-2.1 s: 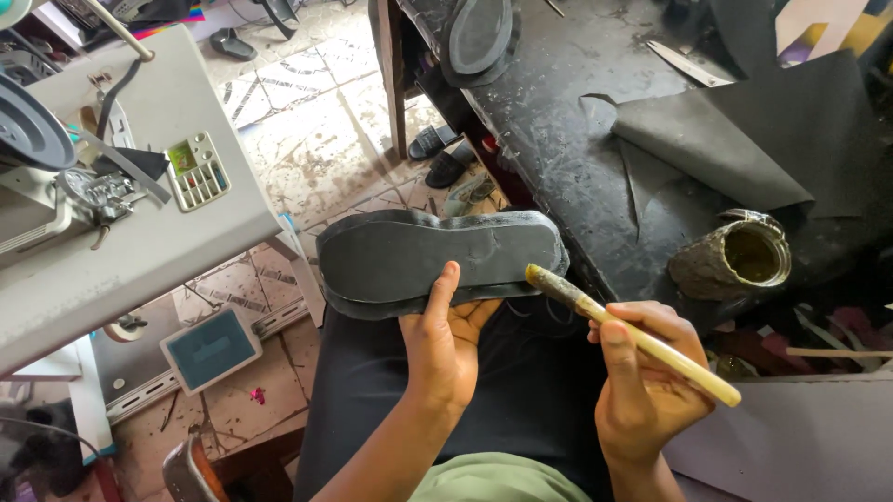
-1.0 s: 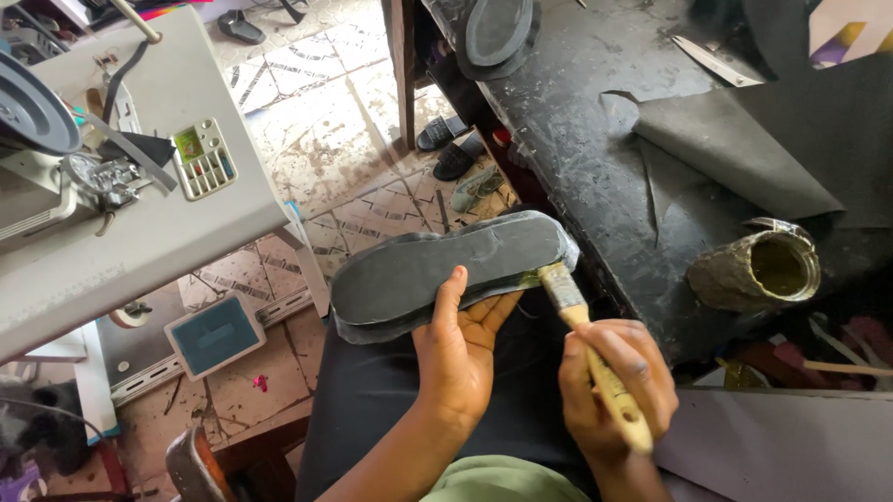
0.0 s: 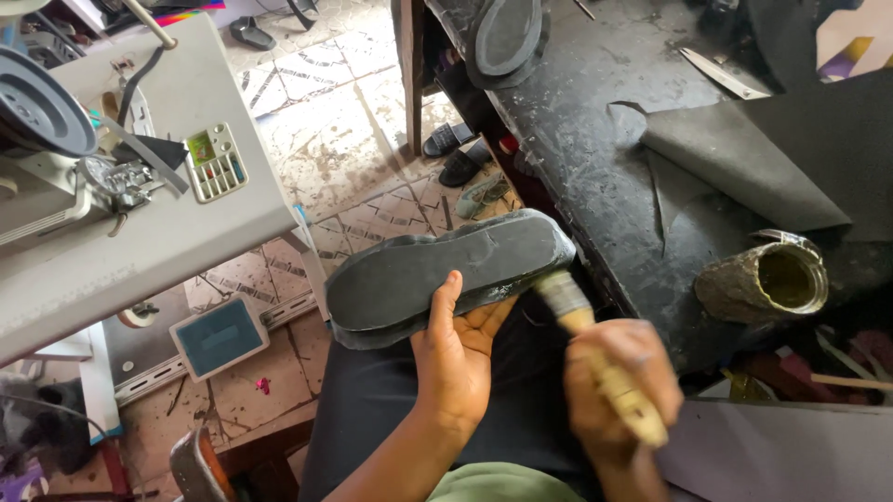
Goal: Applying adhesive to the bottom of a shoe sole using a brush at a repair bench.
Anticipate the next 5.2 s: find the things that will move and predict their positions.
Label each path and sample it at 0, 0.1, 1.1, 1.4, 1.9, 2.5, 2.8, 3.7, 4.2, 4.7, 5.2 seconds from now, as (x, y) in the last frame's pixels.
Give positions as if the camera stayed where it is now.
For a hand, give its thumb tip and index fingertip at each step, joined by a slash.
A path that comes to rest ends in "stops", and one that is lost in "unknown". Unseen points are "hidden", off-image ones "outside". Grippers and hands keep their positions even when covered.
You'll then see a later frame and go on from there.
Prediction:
black shoe sole: (448, 276) (448, 276) (462, 285) (462, 284) (461, 281) (453, 280) (452, 279) (453, 273) (465, 267) (464, 275) (462, 278)
wooden-handled glue brush: (600, 358) (642, 357) (612, 361) (642, 352) (595, 371) (666, 336) (639, 355) (648, 371) (668, 359) (690, 373) (672, 375)
left hand: (451, 277)/(460, 259) (450, 277)/(459, 261) (455, 284)/(472, 275) (457, 285)/(474, 275) (459, 284)/(470, 275) (453, 286)/(468, 273) (447, 285)/(459, 276) (445, 282)/(452, 272) (441, 274)/(456, 265) (457, 278)/(460, 266) (462, 282)/(462, 279)
right hand: (575, 349)/(592, 338) (616, 333)/(631, 329) (577, 350)/(583, 331) (598, 346)/(606, 326) (574, 351)/(582, 335) (625, 327)/(630, 312) (611, 338)/(620, 321) (609, 359)/(626, 337) (645, 355)/(645, 332) (675, 376)/(667, 340) (623, 371)/(633, 335)

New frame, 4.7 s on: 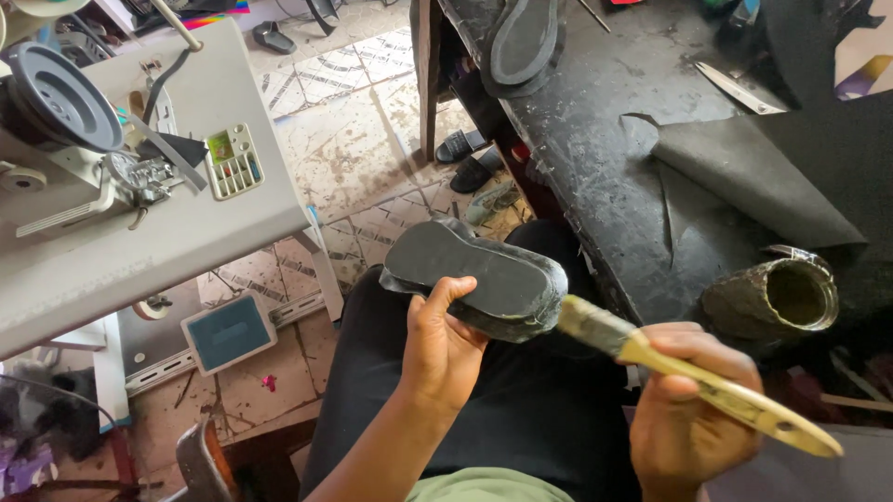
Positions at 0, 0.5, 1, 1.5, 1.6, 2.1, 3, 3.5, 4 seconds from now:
black shoe sole: (473, 278) (471, 280) (478, 275) (473, 271) (479, 270) (503, 285) (501, 288) (510, 302) (499, 288)
wooden-handled glue brush: (696, 379) (679, 381) (647, 397) (646, 390) (658, 371) (660, 320) (647, 342) (654, 342) (751, 257)
left hand: (465, 280)/(469, 269) (471, 285)/(471, 282) (466, 284)/(468, 268) (462, 287)/(468, 263) (467, 288)/(472, 268) (485, 304)/(500, 273) (479, 315)/(501, 279) (473, 330)/(503, 287) (479, 321)/(492, 284)
right hand: (682, 381)/(673, 347) (630, 375)/(640, 341) (613, 392)/(619, 354) (612, 384)/(613, 351) (621, 375)/(622, 341) (645, 328)/(624, 308) (641, 342)/(617, 323) (634, 339)/(620, 314) (714, 246)/(739, 225)

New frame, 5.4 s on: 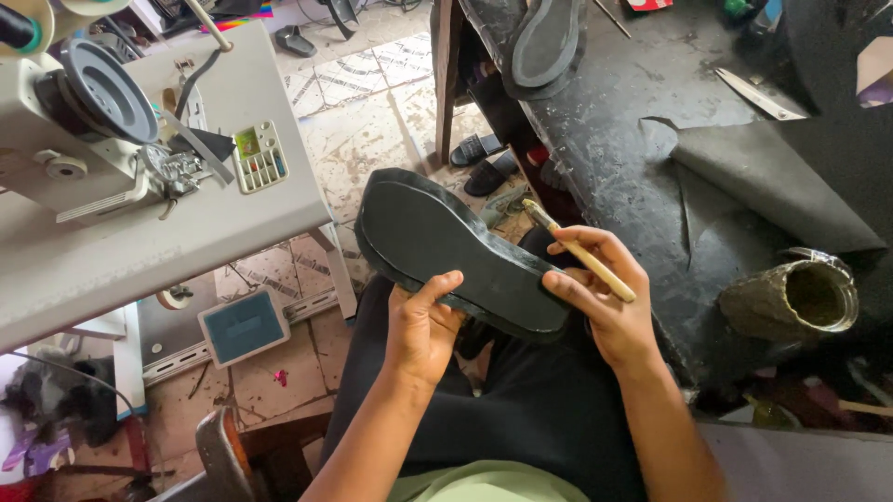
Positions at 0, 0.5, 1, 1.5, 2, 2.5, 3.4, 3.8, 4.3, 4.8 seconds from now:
black shoe sole: (460, 255) (474, 266) (470, 259) (483, 264) (485, 263) (487, 259) (498, 260) (487, 260) (481, 259) (480, 259)
wooden-handled glue brush: (579, 251) (610, 194) (647, 354) (599, 354) (675, 298) (684, 337) (685, 331) (643, 349) (590, 347) (584, 349)
left hand: (455, 276)/(442, 252) (421, 273)/(443, 260) (409, 273)/(451, 261) (429, 282)/(468, 270) (430, 284)/(473, 271) (433, 284)/(475, 266) (442, 285)/(492, 271) (442, 286)/(488, 272) (447, 288)/(488, 272) (452, 289)/(479, 275)
right hand: (556, 272)/(563, 232) (578, 231)/(589, 180) (629, 324)/(650, 319) (579, 318)/(594, 313) (650, 276)/(659, 270) (655, 315)/(660, 301) (657, 311)/(665, 301) (619, 322)/(629, 309) (566, 324)/(573, 316) (560, 329)/(568, 323)

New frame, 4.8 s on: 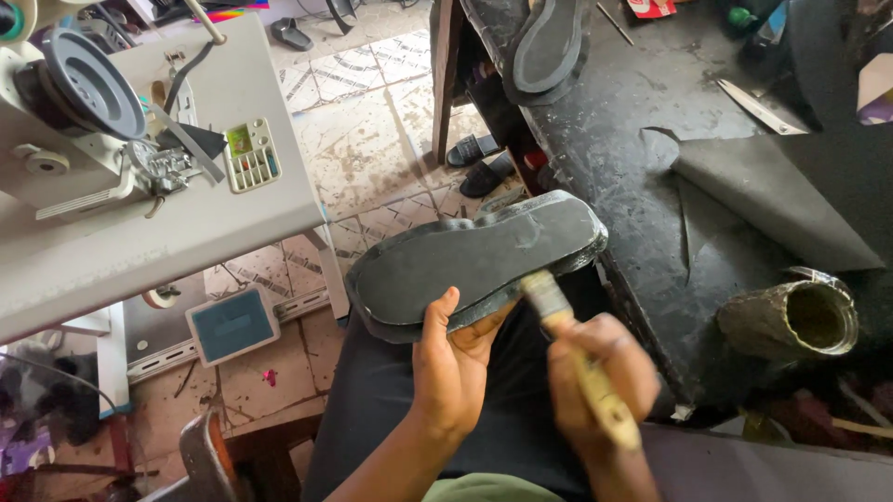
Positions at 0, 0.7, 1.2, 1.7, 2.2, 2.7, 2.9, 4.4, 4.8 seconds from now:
black shoe sole: (476, 264) (483, 265) (469, 264) (468, 263) (471, 262) (458, 261) (463, 263) (436, 272) (433, 277)
wooden-handled glue brush: (582, 360) (570, 385) (598, 347) (546, 372) (533, 385) (607, 329) (626, 340) (704, 403) (592, 394)
left hand: (447, 294)/(475, 280) (442, 294)/(474, 280) (439, 293)/(474, 276) (449, 294)/(480, 281) (450, 294)/(467, 279) (430, 291)/(458, 275) (423, 291)/(458, 278) (458, 282)/(462, 260) (463, 287)/(468, 270)
right hand: (557, 339)/(565, 332) (564, 351)/(572, 344) (581, 323)/(592, 319) (538, 339)/(544, 334) (518, 351)/(526, 347) (590, 305)/(597, 299) (603, 310)/(608, 311) (676, 368)/(686, 333) (566, 364)/(580, 356)

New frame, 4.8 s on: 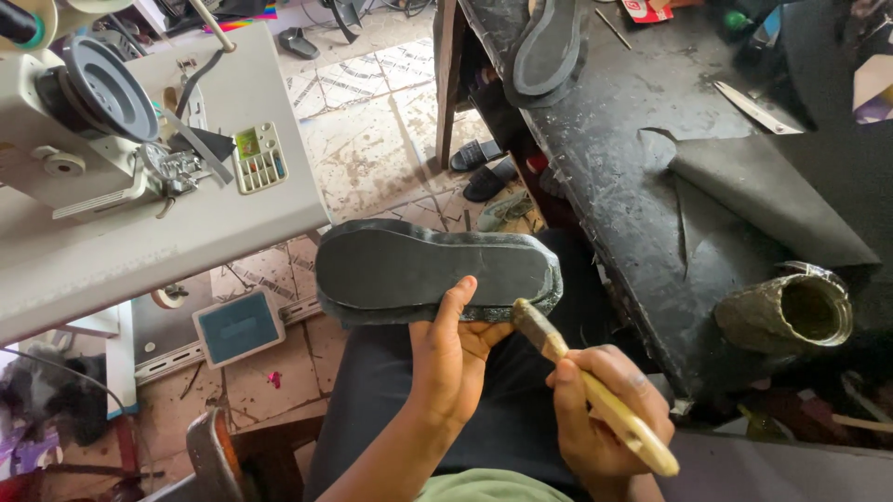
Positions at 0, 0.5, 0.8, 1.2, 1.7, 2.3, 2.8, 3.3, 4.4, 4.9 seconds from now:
black shoe sole: (438, 273) (433, 273) (433, 273) (433, 273) (434, 271) (431, 273) (443, 276) (461, 285) (455, 275) (456, 274)
wooden-handled glue brush: (594, 386) (563, 404) (566, 395) (631, 407) (591, 401) (640, 397) (635, 380) (622, 378) (637, 417) (663, 395)
left hand: (467, 282)/(472, 266) (459, 277)/(467, 265) (457, 275)/(467, 266) (459, 277)/(468, 264) (464, 282)/(477, 273) (454, 282)/(467, 269) (452, 283)/(475, 280) (462, 295)/(474, 286) (473, 293)/(481, 280) (471, 295)/(469, 276)
right hand: (568, 357)/(582, 349) (528, 384)/(546, 371) (536, 389)/(542, 373) (587, 397)/(596, 375) (554, 395)/(558, 381) (598, 391)/(606, 376) (597, 379)/(599, 359) (587, 382)/(591, 360) (607, 404)/(620, 386) (617, 381)/(629, 366)

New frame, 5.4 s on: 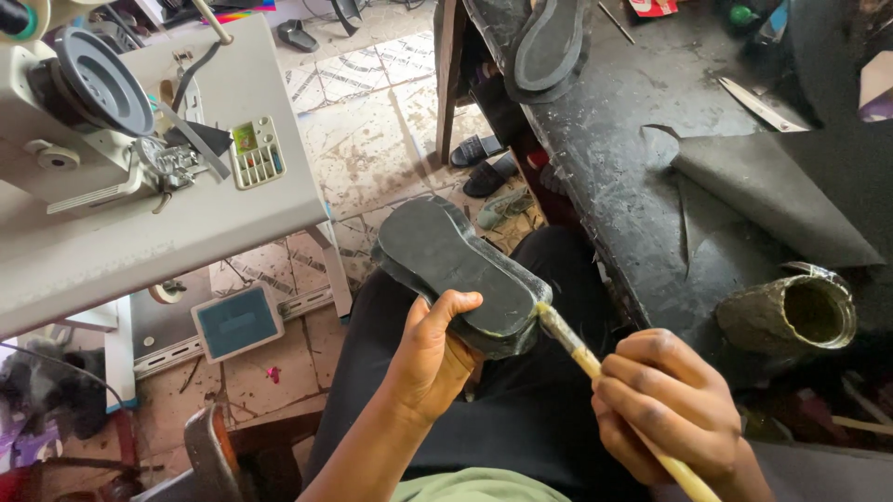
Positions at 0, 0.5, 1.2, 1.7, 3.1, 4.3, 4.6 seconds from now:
black shoe sole: (463, 275) (476, 282) (494, 288) (524, 275) (534, 282) (572, 288) (595, 280)
wooden-handled glue brush: (627, 404) (735, 362) (883, 206) hidden outside (830, 233) (801, 216)
left hand: (470, 296)/(475, 279) (478, 307)/(483, 285) (495, 330)/(500, 285) (524, 318)/(528, 288) (535, 338)/(526, 283) (571, 306)/(570, 256) (585, 293)/(593, 245)
right hand: (593, 382)/(602, 376) (716, 367)/(732, 347) (846, 315)/(847, 297) unknown

